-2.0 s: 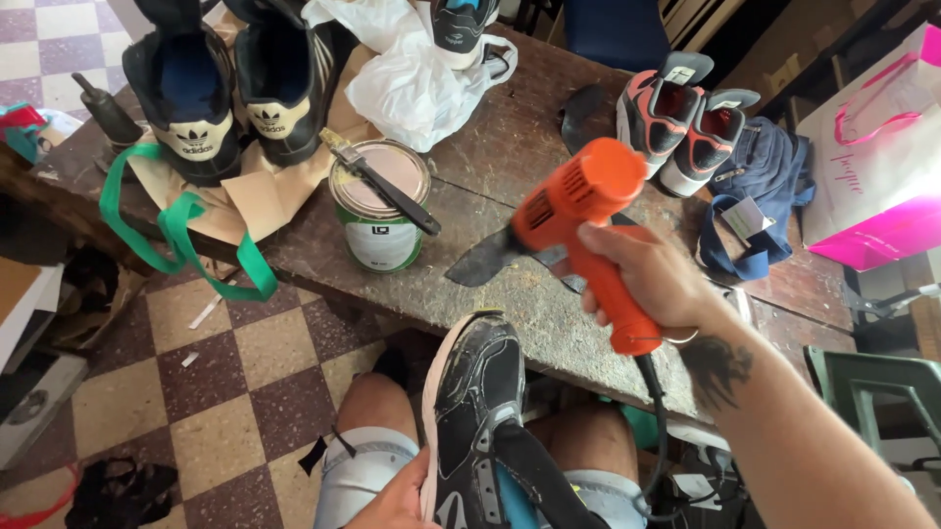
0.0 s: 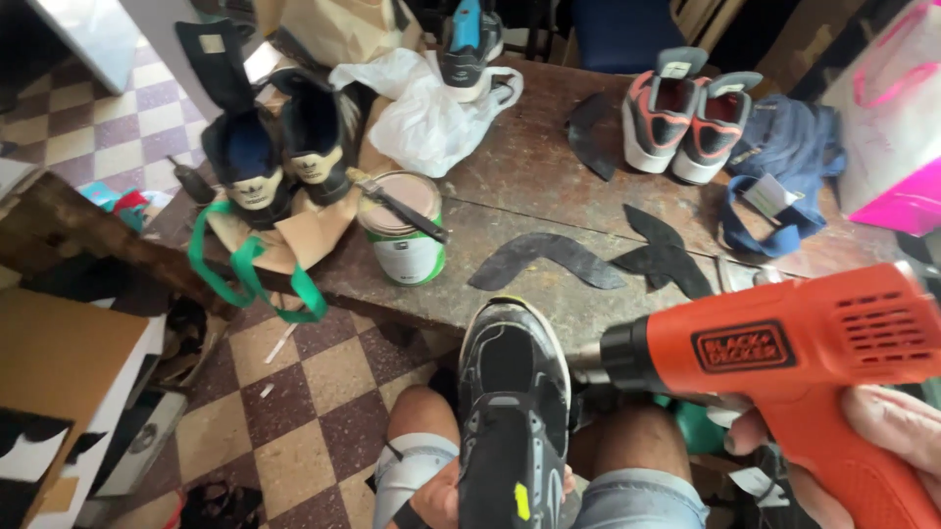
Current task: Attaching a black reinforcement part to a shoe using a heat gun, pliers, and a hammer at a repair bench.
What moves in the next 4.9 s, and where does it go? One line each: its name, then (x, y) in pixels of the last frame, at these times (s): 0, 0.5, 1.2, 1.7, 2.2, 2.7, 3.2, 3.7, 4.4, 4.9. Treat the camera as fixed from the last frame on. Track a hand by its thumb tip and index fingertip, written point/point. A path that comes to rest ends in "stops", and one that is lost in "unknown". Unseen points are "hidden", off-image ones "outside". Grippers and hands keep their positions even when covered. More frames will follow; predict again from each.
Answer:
orange heat gun: (806, 353) outside (891, 264) (863, 276) stops
curved black leather reinforcement strip: (544, 247) (544, 247) (544, 247) (531, 259) (559, 215) (616, 240) (609, 272) (595, 275) (586, 283) (583, 284)
right hand: (860, 378)/(740, 370) outside (816, 293)/(880, 269) (570, 253)/(568, 233) (589, 195)/(575, 198) (649, 216)/(611, 235) (667, 254)/(613, 257) (624, 293)/(617, 298) (609, 298)/(603, 305) (607, 301)/(602, 308)

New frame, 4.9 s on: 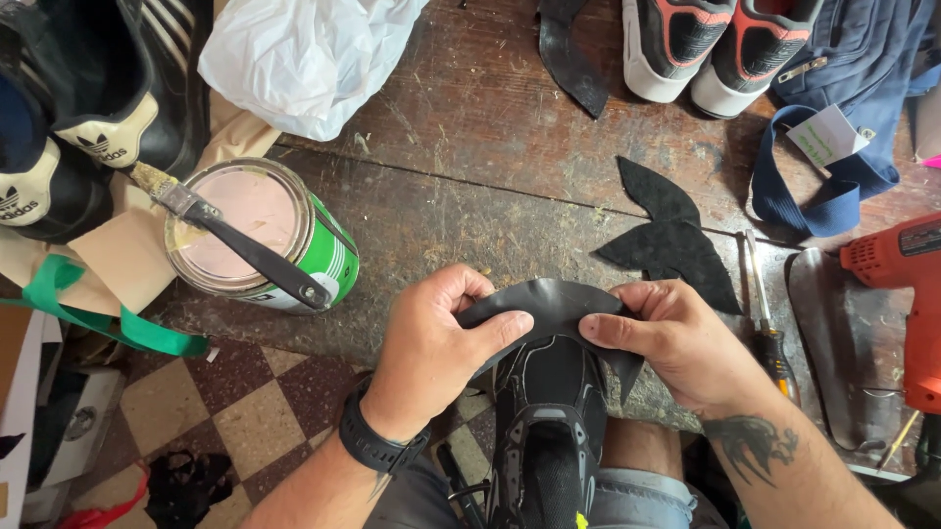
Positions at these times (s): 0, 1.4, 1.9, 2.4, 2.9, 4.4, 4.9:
curved black leather reinforcement strip: (548, 306) (556, 307) (566, 309) stops
right hand: (582, 328)/(574, 333) (574, 330)/(584, 338) (589, 336)/(595, 342) (592, 340)/(607, 343) (588, 343)/(601, 343) (600, 373)/(600, 358) (606, 383)/(611, 359)

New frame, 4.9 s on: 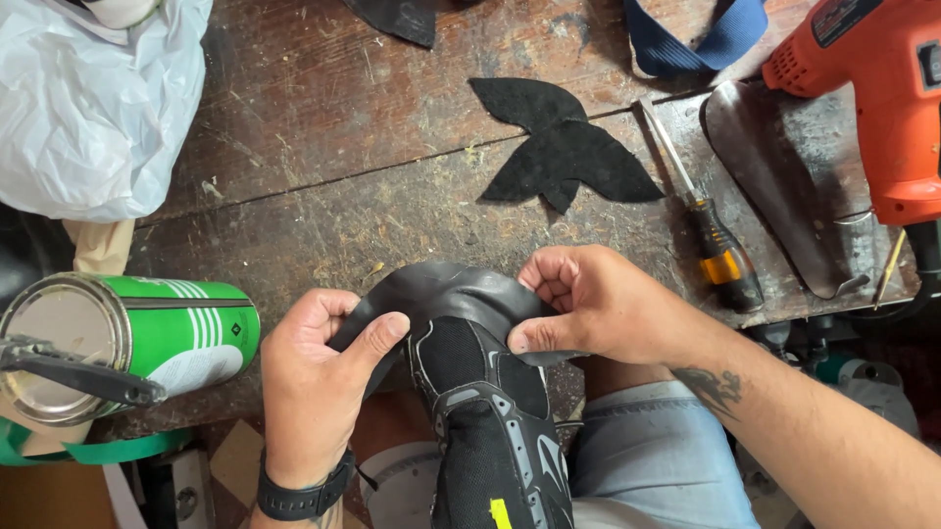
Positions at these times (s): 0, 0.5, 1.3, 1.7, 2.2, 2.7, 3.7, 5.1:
left hand: (402, 316)/(373, 323) (403, 317)/(374, 323) (394, 326)/(364, 282) (360, 346)/(378, 295) (369, 345)/(368, 304) (372, 359)/(381, 311) (394, 353)/(389, 323) (391, 362)/(391, 330)
right hand: (512, 347)/(519, 316) (516, 353)/(527, 319) (542, 351)/(545, 320) (563, 339)/(559, 309) (583, 329)/(576, 292) stops

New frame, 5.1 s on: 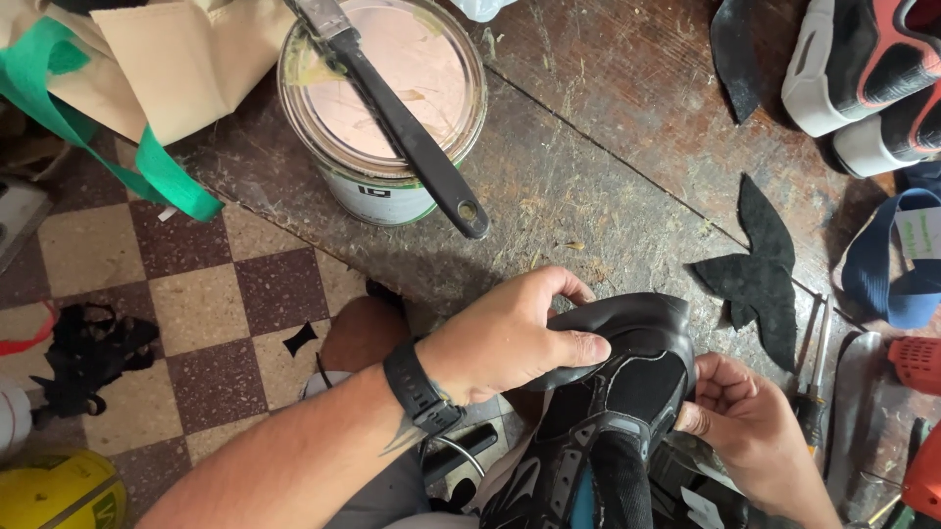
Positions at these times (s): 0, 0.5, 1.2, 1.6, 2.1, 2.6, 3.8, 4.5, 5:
curved black leather reinforcement strip: (640, 320) (640, 322) (637, 321) (635, 320) (635, 319) (640, 320) (652, 325) (689, 329) (701, 331)
left hand: (604, 350)/(589, 314) (599, 362)/(581, 312) (589, 376)/(571, 292) (592, 378)/(562, 289) (569, 380)/(565, 294) (593, 332)/(603, 273) (627, 301)/(609, 302) (652, 325)/(632, 248) (680, 360)/(676, 238)
right hand: (673, 416)/(677, 381) (675, 418)/(683, 378) (675, 418)/(682, 381) (679, 417)/(684, 378) (680, 416)/(684, 378) (674, 417)/(680, 377) (694, 311)/(681, 309) (731, 333)/(695, 305) (703, 378)/(705, 285)

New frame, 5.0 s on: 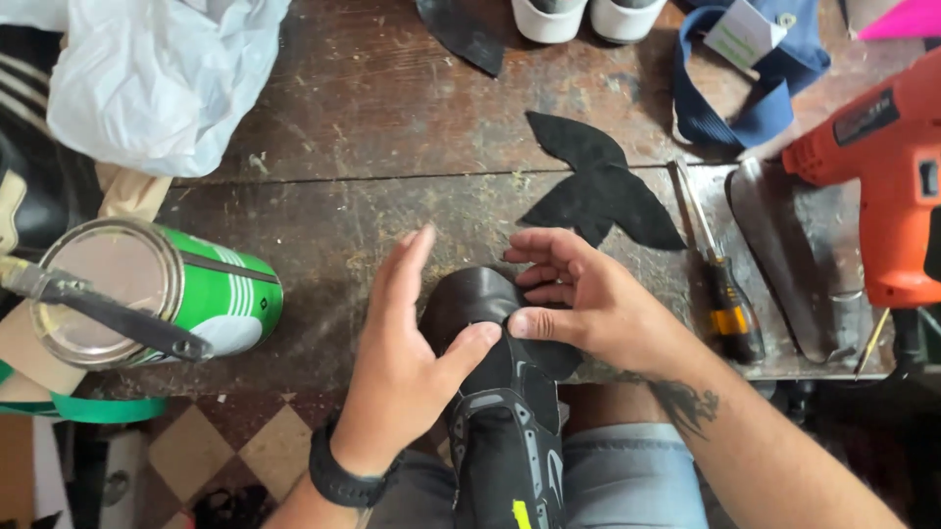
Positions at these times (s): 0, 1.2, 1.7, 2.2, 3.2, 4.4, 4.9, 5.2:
black sneaker with yellow tongue tag: (503, 419) (507, 415) (458, 427) (482, 422) (485, 406) outside outside outside
curved black leather reinforcement strip: (476, 297) (483, 295) (452, 306) (451, 305) (454, 296) outside outside outside
left hand: (487, 326)/(424, 232) (395, 364)/(381, 317) (398, 417)/(392, 367) (388, 407)/(404, 378) (438, 442)/(472, 388) outside outside outside
right hand: (519, 329)/(513, 238) (557, 379)/(546, 264) (465, 470)/(452, 425) (493, 458)/(483, 426) (471, 475)/(471, 468) outside (569, 480)/(543, 469) (566, 483)/(550, 495)

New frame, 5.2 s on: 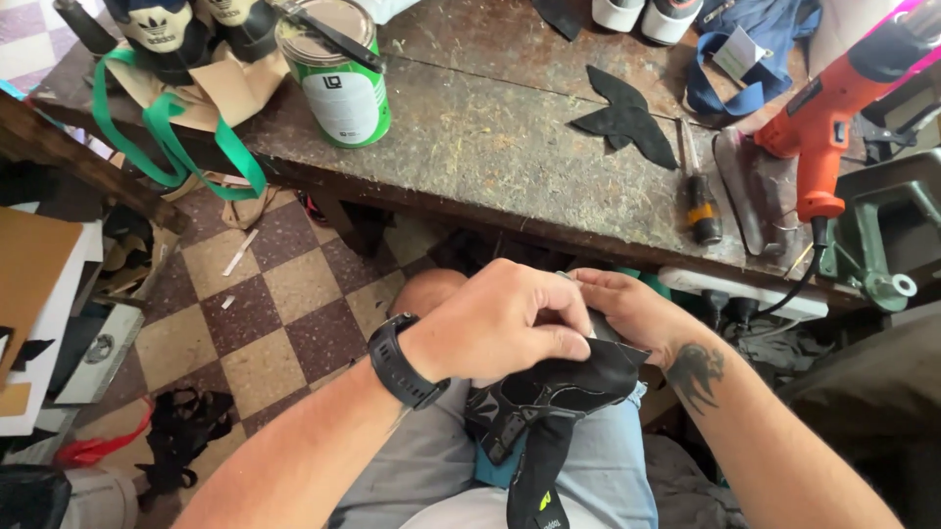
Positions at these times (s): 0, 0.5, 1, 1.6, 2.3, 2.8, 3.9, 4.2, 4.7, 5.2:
black sneaker with yellow tongue tag: (544, 419) (538, 423) (522, 413) (518, 409) (524, 422) (454, 397) (465, 423) (461, 428) (455, 431) (452, 431)
curved black leather reinforcement strip: (585, 367) (577, 365) (564, 352) (544, 354) (549, 369) (440, 305) (441, 351) (440, 355) (422, 374) (401, 358)
left hand: (591, 351)/(593, 336) (585, 338)/(586, 329) (565, 359)/(574, 320) (544, 340)/(547, 327) (552, 352)/(556, 285) (422, 303)/(395, 226) (442, 354)/(446, 345) (443, 352)/(443, 350) (439, 353)/(437, 351) (434, 361)/(417, 339)
right hand: (569, 282)/(555, 293) (576, 282)/(557, 290) (569, 274)/(553, 259) (589, 327)/(542, 301) (559, 287)/(529, 290) (507, 299)/(493, 280) (466, 325)/(446, 312) (466, 332)/(446, 308) stops

